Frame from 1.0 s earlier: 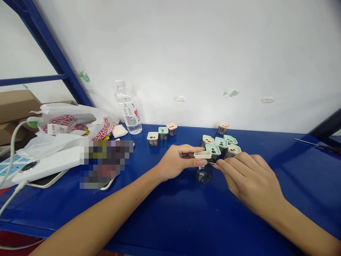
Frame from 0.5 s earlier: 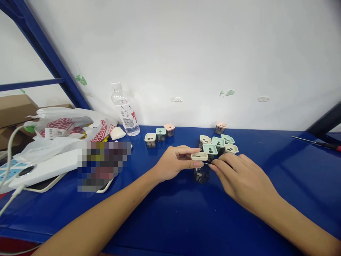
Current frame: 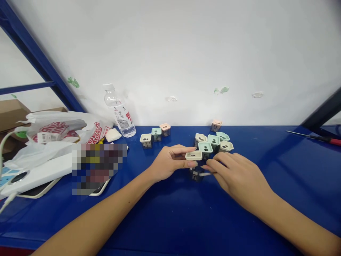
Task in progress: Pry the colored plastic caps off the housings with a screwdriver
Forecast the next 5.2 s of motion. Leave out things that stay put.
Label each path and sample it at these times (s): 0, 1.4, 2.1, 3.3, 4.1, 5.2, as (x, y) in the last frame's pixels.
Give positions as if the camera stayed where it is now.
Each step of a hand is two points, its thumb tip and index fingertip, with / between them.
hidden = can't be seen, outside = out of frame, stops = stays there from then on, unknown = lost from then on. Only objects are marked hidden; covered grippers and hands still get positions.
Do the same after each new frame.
small red-handled screwdriver: (206, 167) (214, 160) (219, 163) (220, 165) (217, 166) (221, 164)
cream sharpener cap: (193, 156) (190, 153) (187, 149) (190, 153) (190, 154) (198, 158)
left hand: (197, 167)/(198, 150) (194, 163)/(194, 147) (190, 155)/(190, 142) (193, 164)/(194, 147) (193, 165)/(194, 147) (195, 162)/(198, 145)
right hand: (209, 165)/(210, 168) (208, 159)/(209, 167) (213, 162)/(210, 169) (212, 166)/(215, 166) (212, 168)/(218, 175) (216, 165)/(207, 164)

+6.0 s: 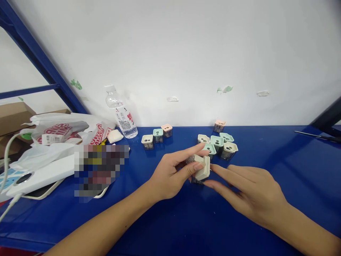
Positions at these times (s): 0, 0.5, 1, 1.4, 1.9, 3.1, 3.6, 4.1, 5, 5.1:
small red-handled screwdriver: hidden hidden (234, 181) (230, 179) (224, 164) (221, 165) (211, 163) (223, 163) (241, 115) (239, 116)
cream sharpener cap: (202, 167) (205, 169) (206, 165) (207, 166) (199, 158) (209, 171) (205, 169) (200, 169) (191, 144) (192, 144)
dark translucent sharpener housing: (197, 178) (197, 178) (197, 178) (197, 178) (197, 178) (197, 178) (197, 178) (194, 165) (191, 151) (191, 151)
left hand: (202, 164)/(207, 146) (207, 169)/(203, 154) (200, 164)/(204, 147) (199, 164)/(201, 147) (198, 157)/(193, 148) (194, 162)/(194, 156) (197, 167)/(200, 164) (205, 181)/(201, 158) (189, 157)/(189, 146) (189, 157)/(189, 146)
right hand: (210, 180)/(209, 169) (208, 180)/(207, 175) (219, 172)/(216, 178) (212, 171)/(213, 180) (210, 164)/(205, 155) (207, 165)/(220, 186) (201, 164)/(214, 182) (204, 169)/(217, 178) (228, 122)/(236, 121) (226, 121)/(235, 119)

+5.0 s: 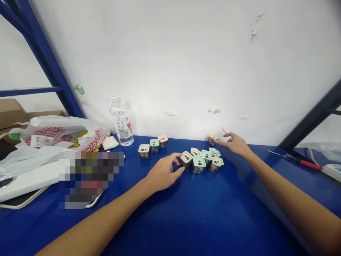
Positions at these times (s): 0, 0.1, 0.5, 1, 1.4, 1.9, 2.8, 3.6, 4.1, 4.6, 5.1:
small red-handled screwdriver: (228, 134) (226, 135) (227, 133) (203, 176) (200, 177) (205, 184) (202, 185) (201, 184) (201, 186) (201, 183) (201, 177)
pink sharpener cap: (214, 137) (214, 137) (217, 135) (192, 185) (190, 184) (192, 196) (185, 190) (186, 185) (186, 188) (185, 186) (184, 181)
dark translucent sharpener housing: (212, 142) (212, 142) (213, 139) (206, 160) (198, 185) (201, 196) (195, 192) (196, 188) (195, 191) (195, 188) (197, 182)
left hand: (184, 168)/(184, 158) (184, 168)/(183, 158) (180, 162)/(181, 155) (202, 204)/(199, 179) (198, 199)/(192, 182) (202, 219)/(187, 190) (199, 216)/(186, 190) (198, 207)/(188, 190) (196, 211)/(187, 190) (194, 209)/(190, 182) (187, 197)/(186, 171)
right hand: (217, 139)/(224, 138) (215, 138)/(223, 137) (214, 138)/(219, 138) (194, 197)/(193, 183) (195, 196)/(202, 188) (202, 212)/(204, 197) (195, 205)/(196, 196) (192, 200)/(196, 193) (192, 203)/(193, 194) (193, 198)/(196, 191) (192, 190)/(196, 185)

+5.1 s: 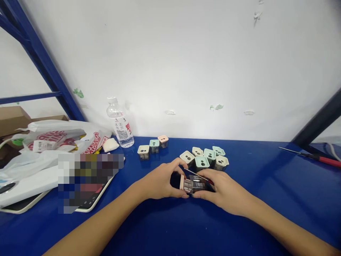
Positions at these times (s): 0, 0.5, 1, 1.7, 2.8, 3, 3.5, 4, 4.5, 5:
small red-handled screwdriver: (204, 178) (203, 178) (214, 173) (212, 179) (212, 179) (212, 179) (212, 182) (205, 181) stops
pink sharpener cap: (184, 183) (182, 177) (180, 172) (183, 171) (183, 171) (184, 170) stops
left hand: (188, 201)/(187, 172) (185, 192)/(184, 175) (182, 184)/(184, 168) (185, 181)/(192, 159) (184, 182)/(190, 159) (184, 181)/(189, 162) (190, 187)/(191, 169) (192, 183)/(193, 172) (192, 180)/(192, 175) (193, 180)/(193, 174)
right hand: (193, 193)/(198, 187) (193, 194)/(200, 190) (203, 174)/(207, 183) (205, 179)/(205, 189) (205, 179)/(206, 192) (206, 179)/(207, 193) (209, 179)/(209, 193) (212, 181)/(211, 186) (209, 180)/(212, 180) (210, 181)/(213, 182)

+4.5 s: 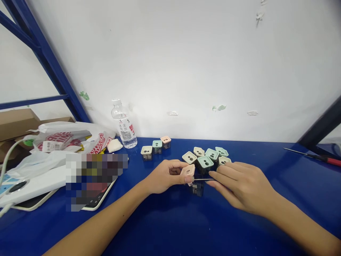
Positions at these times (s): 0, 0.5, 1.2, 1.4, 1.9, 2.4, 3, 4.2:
right hand: (211, 180)/(215, 180) (212, 182)/(216, 183) (211, 179)/(218, 183) (211, 180)/(217, 181) (216, 179)/(216, 182) (219, 178)/(214, 182) (217, 178)/(214, 181) (213, 180)/(212, 180)

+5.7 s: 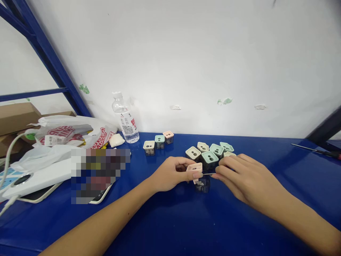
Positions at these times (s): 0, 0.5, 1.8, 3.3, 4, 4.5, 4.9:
small red-handled screwdriver: (210, 174) (210, 175) (214, 170) (231, 183) (230, 182) (216, 172) (216, 173)
pink sharpener cap: (194, 169) (195, 169) (196, 166) (206, 174) (210, 179) (209, 178) (204, 176)
left hand: (203, 175)/(201, 172) (203, 176)/(201, 173) (201, 168)/(202, 160) (201, 173)/(198, 165) (201, 174)/(195, 178) (201, 171)/(191, 184) (197, 164)/(191, 178)
right hand: (215, 173)/(223, 178) (216, 174)/(223, 178) (217, 171)/(208, 171) (216, 177)/(209, 179) (215, 178)/(216, 187) (204, 171)/(216, 184) (202, 173)/(216, 181)

